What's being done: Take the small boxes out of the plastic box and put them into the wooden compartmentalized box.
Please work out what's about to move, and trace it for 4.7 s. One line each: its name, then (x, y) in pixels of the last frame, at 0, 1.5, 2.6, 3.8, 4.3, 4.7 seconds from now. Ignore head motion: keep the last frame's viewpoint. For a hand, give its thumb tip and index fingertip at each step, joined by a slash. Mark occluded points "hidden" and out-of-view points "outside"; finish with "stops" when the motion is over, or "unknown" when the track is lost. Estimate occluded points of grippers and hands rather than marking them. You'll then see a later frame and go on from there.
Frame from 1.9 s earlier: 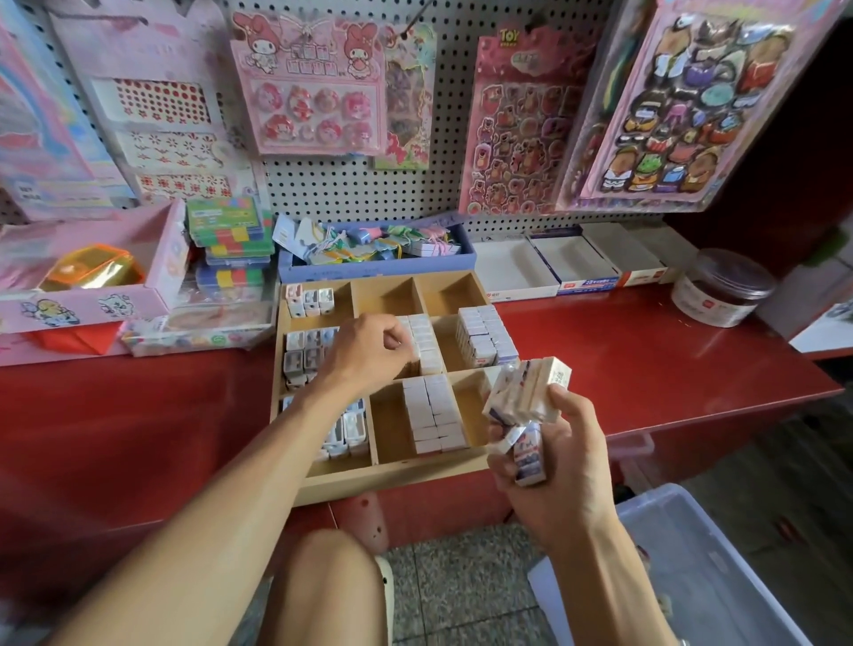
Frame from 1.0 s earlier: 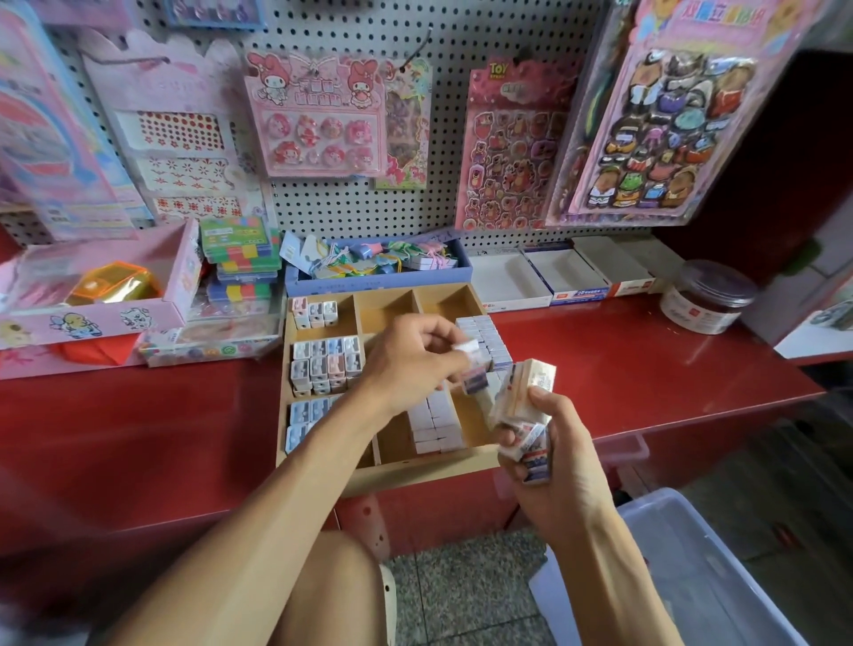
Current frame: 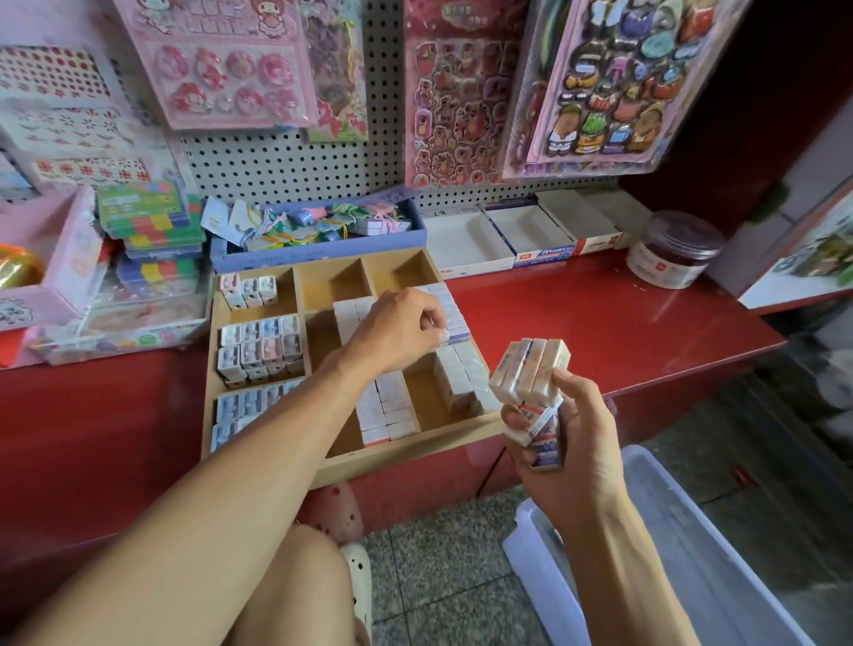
small beige box: hidden (431, 395) (307, 320) hidden hidden hidden
small white and blue box: (517, 369) (520, 362) (460, 356) (433, 341) (395, 287) (402, 300)
small beige box: (546, 372) (543, 365) (481, 358) (456, 349) (483, 332) (489, 328)
small white and blue box: (545, 444) (543, 428) (491, 420) (481, 420) (507, 395) (519, 382)
left hand: (443, 329)/(444, 324) (427, 392)/(422, 377) (318, 324)/(325, 305) (444, 339)/(441, 329) (395, 295)/(403, 278) (397, 298)/(403, 292)
right hand: (542, 372)/(507, 366) (527, 365)/(517, 354) (472, 358)/(458, 351) (447, 357)/(435, 358) (476, 341)/(476, 336) (476, 341)/(483, 333)

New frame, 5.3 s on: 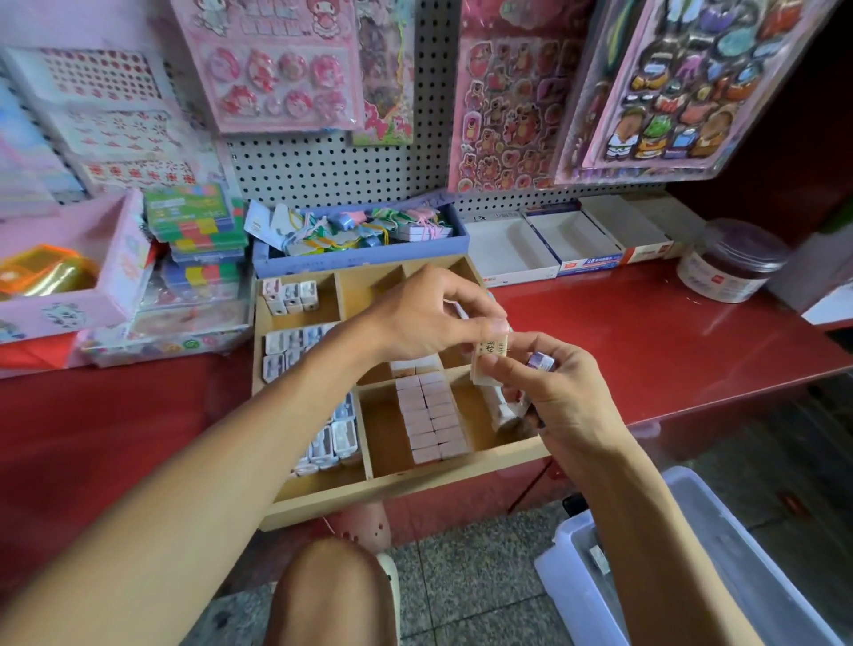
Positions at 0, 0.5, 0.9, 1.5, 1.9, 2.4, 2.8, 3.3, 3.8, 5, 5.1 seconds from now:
small beige box: (489, 357) (384, 328) (365, 321) (367, 331) stops
small white and blue box: (538, 364) (521, 370) (523, 363) (517, 369) (535, 373) (557, 381) (567, 374) (543, 359) (450, 306) hidden hidden
left hand: (502, 328)/(502, 323) (396, 307)/(389, 308) (376, 316)/(372, 311) (367, 339)/(375, 300) (517, 389)/(487, 388) (523, 379)/(525, 372) (556, 367)/(563, 356) (546, 363)/(550, 331) (450, 314)/(458, 294) (513, 336)/(508, 320) (553, 369)/(553, 366)
right hand: (479, 358)/(488, 351) (530, 357)/(502, 326) (508, 378)/(509, 330) (502, 359)/(509, 341) (510, 369)/(523, 352) (587, 373)/(582, 378) (583, 367)/(581, 358) (564, 376)/(565, 372) (651, 394)/(642, 387) (729, 443)/(723, 427) (769, 469)/(761, 454)

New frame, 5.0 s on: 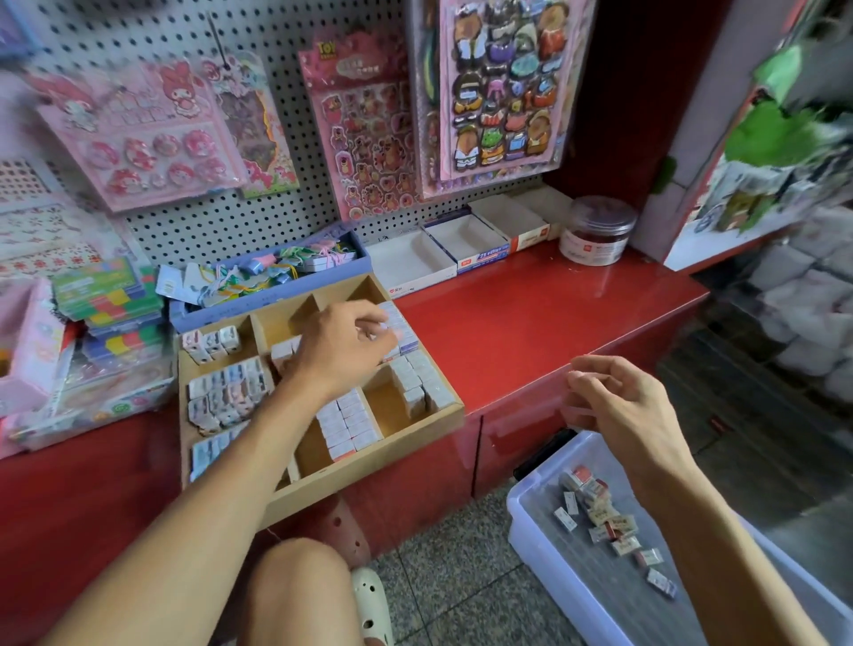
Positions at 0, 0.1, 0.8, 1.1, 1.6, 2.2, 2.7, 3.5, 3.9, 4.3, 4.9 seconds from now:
small beige box: hidden hidden hidden hidden hidden hidden hidden hidden (608, 533) (658, 532) (682, 539)
small white and blue box: hidden hidden hidden hidden (679, 569) (639, 539) (615, 523) (577, 499) (611, 514) (662, 509) (691, 501)
small beige box: hidden hidden hidden hidden hidden hidden hidden hidden (632, 516) (688, 514) (737, 506)
small beige box: hidden hidden hidden hidden hidden hidden hidden hidden (622, 540) (676, 542) (714, 553)
small white and red box: hidden hidden hidden hidden hidden hidden hidden hidden hidden (682, 558) (726, 580)
left hand: (394, 331)/(390, 320) (423, 350)/(424, 348) (628, 545)/(626, 535) (637, 547)/(629, 537) (588, 528)/(569, 515) (580, 525)/(565, 517) (578, 525)/(565, 517) (578, 524)/(566, 518) (579, 524)/(567, 518) (588, 510)/(579, 503) (585, 508)/(579, 493)
right hand: (572, 376)/(566, 365) (598, 388)/(590, 378) (810, 609)/(797, 593) (774, 608)/(767, 599) (651, 572)/(655, 570) (613, 517)/(650, 552) (586, 484)/(618, 512) (580, 499)/(589, 500) (612, 518)/(617, 515) (667, 512)/(673, 511) (697, 506)/(706, 505)

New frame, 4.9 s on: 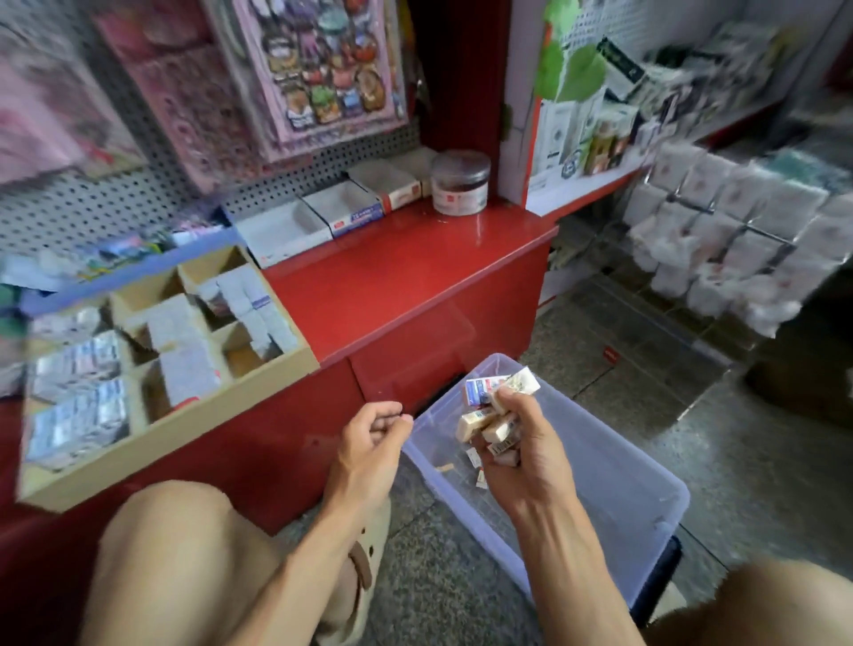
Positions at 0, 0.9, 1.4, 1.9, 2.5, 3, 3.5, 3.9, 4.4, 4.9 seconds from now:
small beige box: (476, 422) (234, 363) (106, 331) (131, 327) hidden hidden hidden hidden hidden hidden
small white and red box: hidden hidden hidden hidden (174, 310) (185, 301) (125, 356) (149, 367) stops
small white and blue box: (485, 390) (308, 325) (238, 312) (219, 310) (185, 309) (206, 296) (218, 313) (222, 314) (200, 317) (179, 291)
small beige box: (517, 386) (335, 315) (263, 298) (240, 297) (207, 291) (229, 288) (242, 302) (246, 303) (227, 303) (259, 301)
small beige box: (500, 428) (321, 362) (258, 343) (238, 339) (205, 339) (229, 331) (242, 347) (248, 348) (232, 350) (265, 338)
small white and red box: (508, 448) (329, 381) (268, 360) (247, 354) (216, 351) (239, 344) (253, 360) (259, 360) (244, 360) (276, 348)
left hand: (406, 414)/(405, 404) (219, 366)/(224, 369) (103, 329)/(101, 325) (137, 330)/(131, 322) (170, 301)/(180, 298) (187, 317)/(178, 293) (118, 363)/(116, 348) (144, 369)/(149, 357) (197, 322)/(192, 308) (184, 287)/(185, 276)
right hand: (487, 393)/(494, 391) (303, 327)/(316, 324) (235, 311)/(250, 307) (206, 307)/(233, 303) (180, 312)/(191, 299) (208, 310)/(211, 291) (224, 321)/(227, 304) (222, 323)/(235, 309) (209, 325)/(214, 309) (252, 311)/(259, 310)

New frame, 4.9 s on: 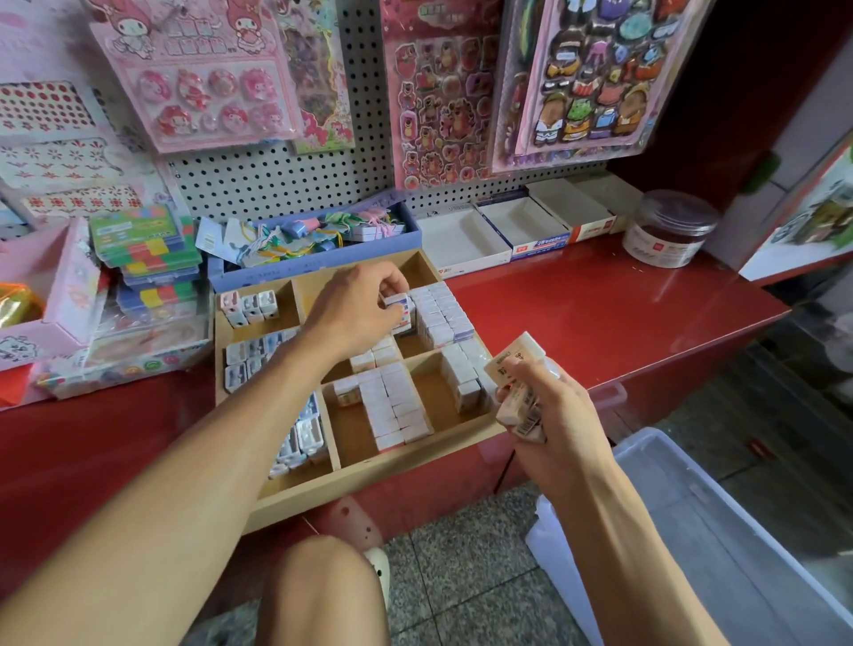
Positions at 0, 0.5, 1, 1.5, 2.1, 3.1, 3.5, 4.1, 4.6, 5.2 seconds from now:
small beige box: (514, 358) (524, 354) (491, 356) (392, 353) (333, 337) hidden hidden hidden hidden hidden
small beige box: (514, 405) (527, 396) (499, 400) (458, 404) (457, 389) (469, 386) (346, 340) (336, 345) (332, 340) hidden
small white and red box: (529, 422) (541, 411) (513, 417) (474, 419) (472, 406) (492, 427) (482, 412) (445, 384) (444, 388) (400, 373)
small white and blue box: hidden hidden hidden hidden hidden hidden (496, 396) (473, 372) (478, 377) (490, 396)
left hand: (400, 306)/(408, 295) (409, 309)/(416, 301) (477, 348)/(471, 338) (381, 351)/(390, 339) (335, 336)/(340, 327) (444, 371)/(454, 371) (333, 317)/(345, 317) (334, 341)/(353, 332) (339, 348)/(350, 326) (403, 381)/(409, 356)
right hand: (497, 365)/(518, 371) (510, 360)/(524, 337) (482, 355)/(493, 346) (442, 361)/(456, 362) (445, 350)/(454, 356) (480, 360)/(477, 370) (493, 339)/(465, 361) (431, 388)/(434, 354) (438, 387)/(437, 363) (460, 365)/(458, 362)

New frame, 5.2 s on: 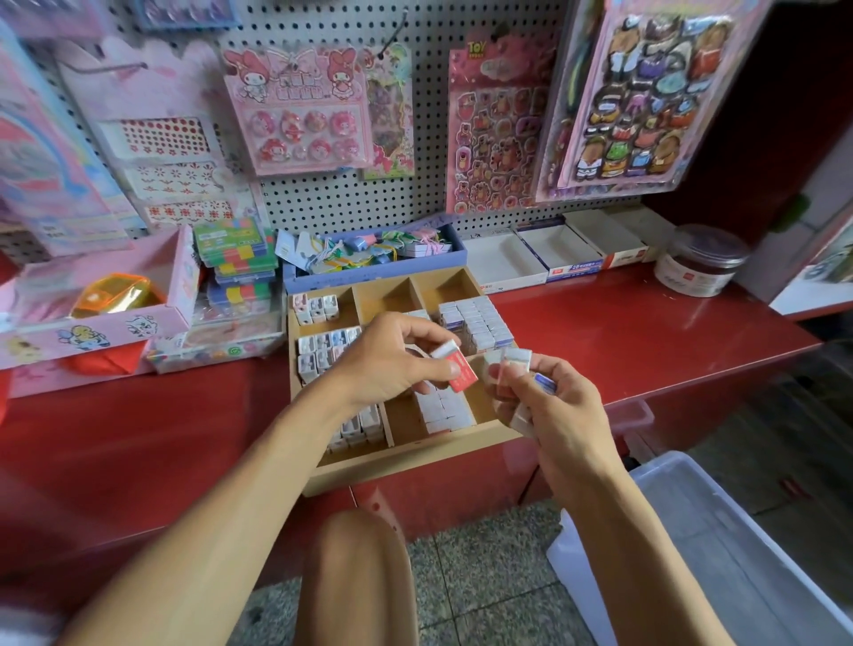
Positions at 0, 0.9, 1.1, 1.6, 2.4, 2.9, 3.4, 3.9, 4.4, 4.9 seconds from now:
small white and red box: (454, 365) (420, 373) (404, 386) (405, 388) (406, 393) stops
small white and blue box: (530, 389) (523, 411) (509, 410) (507, 406) (496, 392) (460, 331) (458, 322) (457, 321) hidden hidden
left hand: (457, 372)/(463, 351) (422, 359)/(413, 359) (412, 375)/(406, 358) (411, 394)/(416, 358) (434, 375)/(432, 358) (474, 345)/(477, 326) (457, 324)/(461, 313) (464, 327)/(462, 306) (519, 353)/(511, 341) (671, 556)/(681, 550)
right hand: (506, 360)/(504, 359) (521, 390)/(509, 353) (506, 390)/(504, 365) (514, 392)/(524, 389) (502, 386)/(515, 385) (543, 380)/(543, 378) (630, 394)/(628, 378) (627, 392)/(623, 376) (711, 444)/(708, 427) outside

